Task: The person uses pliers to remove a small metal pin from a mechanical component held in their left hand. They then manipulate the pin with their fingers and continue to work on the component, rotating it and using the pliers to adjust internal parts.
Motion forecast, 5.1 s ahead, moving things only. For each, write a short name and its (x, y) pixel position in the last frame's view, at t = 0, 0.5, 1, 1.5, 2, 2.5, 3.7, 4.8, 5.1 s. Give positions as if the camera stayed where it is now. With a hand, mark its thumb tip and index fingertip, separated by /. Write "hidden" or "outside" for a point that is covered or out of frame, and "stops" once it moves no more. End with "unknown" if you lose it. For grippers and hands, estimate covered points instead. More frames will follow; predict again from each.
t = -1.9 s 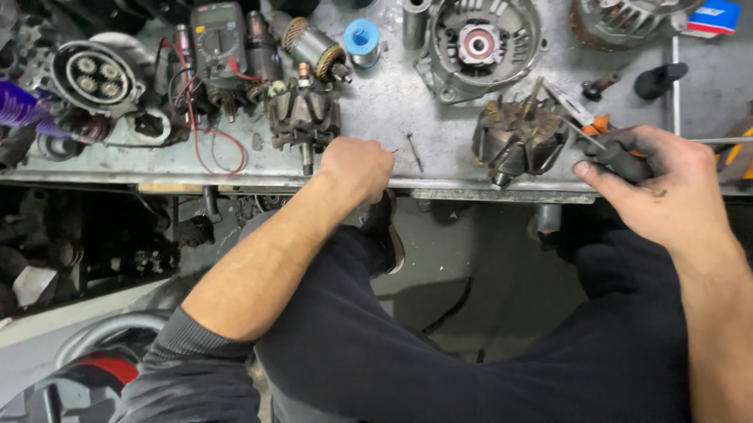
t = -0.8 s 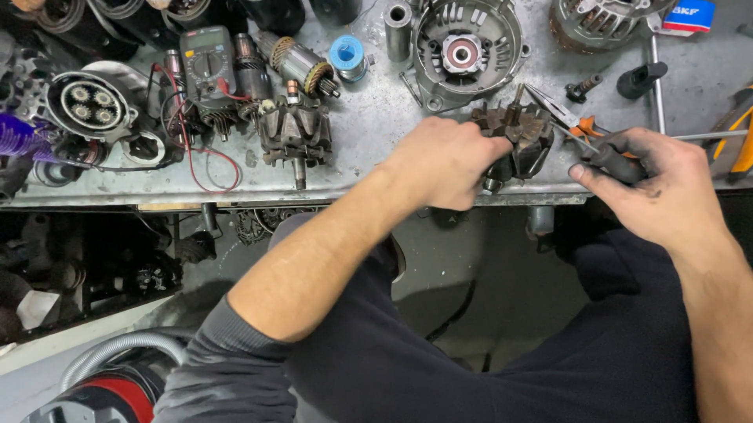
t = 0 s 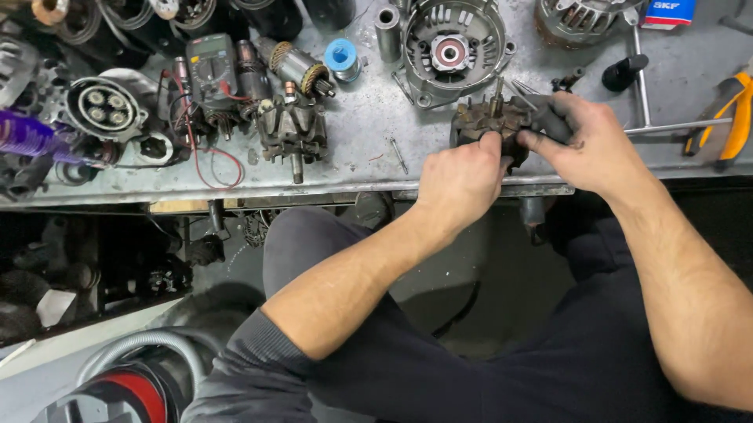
black-handled screwdriver: (547, 119) (546, 124) (545, 123) (538, 125) (544, 129) (498, 118) (476, 148) (473, 155) (497, 156)
left hand: (497, 165)/(484, 155) (502, 168)/(484, 143) (504, 163)/(486, 141) (454, 133)/(444, 86) (443, 120)/(431, 105) (444, 142)/(450, 107) (447, 143)/(457, 112) (443, 134)/(460, 119) (445, 149)/(459, 115)
right hand: (521, 142)/(533, 110) (519, 144)/(530, 106) (520, 142)/(532, 104) (517, 141)/(533, 104) (562, 158)/(585, 129) (530, 153)/(527, 132) (520, 173)/(516, 149) (511, 174)/(519, 146) (529, 173)/(543, 150)

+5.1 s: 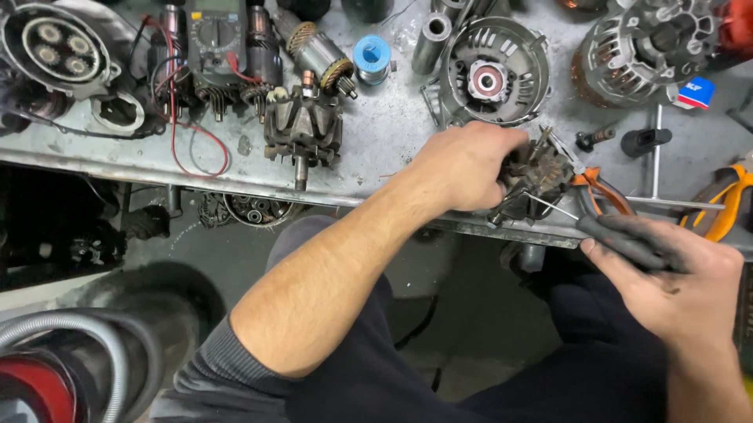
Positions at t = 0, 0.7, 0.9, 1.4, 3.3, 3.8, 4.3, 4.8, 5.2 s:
alternator rotor with claw poles: (535, 175) (541, 173) (534, 179) (628, 283) (621, 285) (602, 296) (582, 286) (574, 213) (571, 213)
black-handled screwdriver: (605, 233) (700, 213) (682, 211) (670, 184) (656, 184) stops
left hand: (496, 187)/(518, 151) (564, 210)/(506, 137) (556, 216)/(513, 137) (595, 367)/(633, 220) (586, 329)/(643, 239) (595, 337)/(639, 254) (587, 328)/(644, 247) (561, 206)/(598, 135) (554, 198)/(592, 146)
right hand: (594, 237)/(616, 216) (667, 204)/(681, 197) (650, 201)/(675, 187) (623, 202)/(653, 165) unknown

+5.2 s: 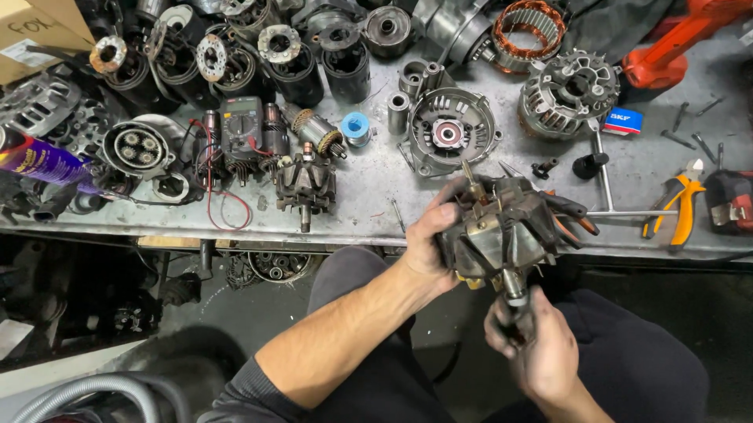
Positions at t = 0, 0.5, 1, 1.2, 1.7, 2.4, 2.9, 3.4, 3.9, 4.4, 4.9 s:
alternator rotor with claw poles: (499, 230) (499, 229) (494, 227) (495, 226) (498, 230) (498, 229) (501, 238) (489, 229) (493, 228) (494, 236) (505, 250)
left hand: (451, 210)/(490, 175) (451, 207)/(488, 180) (453, 201)/(481, 181) (460, 202)/(482, 184) (465, 196)/(493, 193) (466, 195)/(504, 198) (473, 216)/(471, 197) (464, 206)/(460, 189) (479, 193)/(475, 196) (492, 207)/(476, 204) (501, 232)/(486, 211)
right hand: (534, 294)/(499, 309) (540, 284)/(502, 303) (533, 290)/(494, 295) (530, 286)/(495, 299) (533, 279)/(495, 305) (536, 275)/(499, 315) (529, 279)/(483, 296) (533, 281)/(513, 285) (516, 288)/(514, 275) (508, 286)/(492, 285) (493, 303)/(501, 280)

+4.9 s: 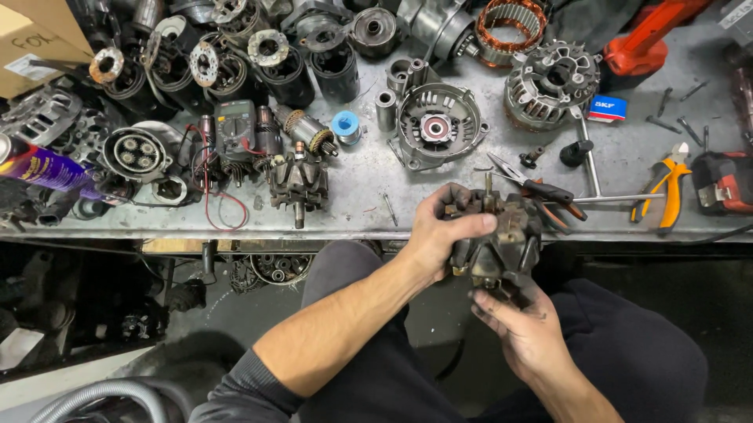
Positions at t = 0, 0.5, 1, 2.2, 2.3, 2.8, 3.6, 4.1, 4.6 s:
alternator rotor with claw poles: (494, 241) (502, 252) (518, 276) (507, 261) (503, 250) (487, 228) (484, 216) (494, 213) (499, 214)
left hand: (488, 221)/(474, 203) (486, 269)/(474, 219) (503, 300)/(504, 233) (485, 223)/(506, 216) (480, 215)/(501, 211) (465, 193)/(468, 191) (466, 177)/(457, 180) (473, 176)/(461, 175) (523, 212)/(471, 179)
right hand: (486, 294)/(494, 271) (482, 303)/(485, 278) (462, 310)/(478, 278) (463, 309)/(478, 295) (459, 299)/(475, 288) (451, 269)/(452, 254) (447, 254)/(449, 261) (462, 245)/(460, 252) (481, 244)/(472, 246)

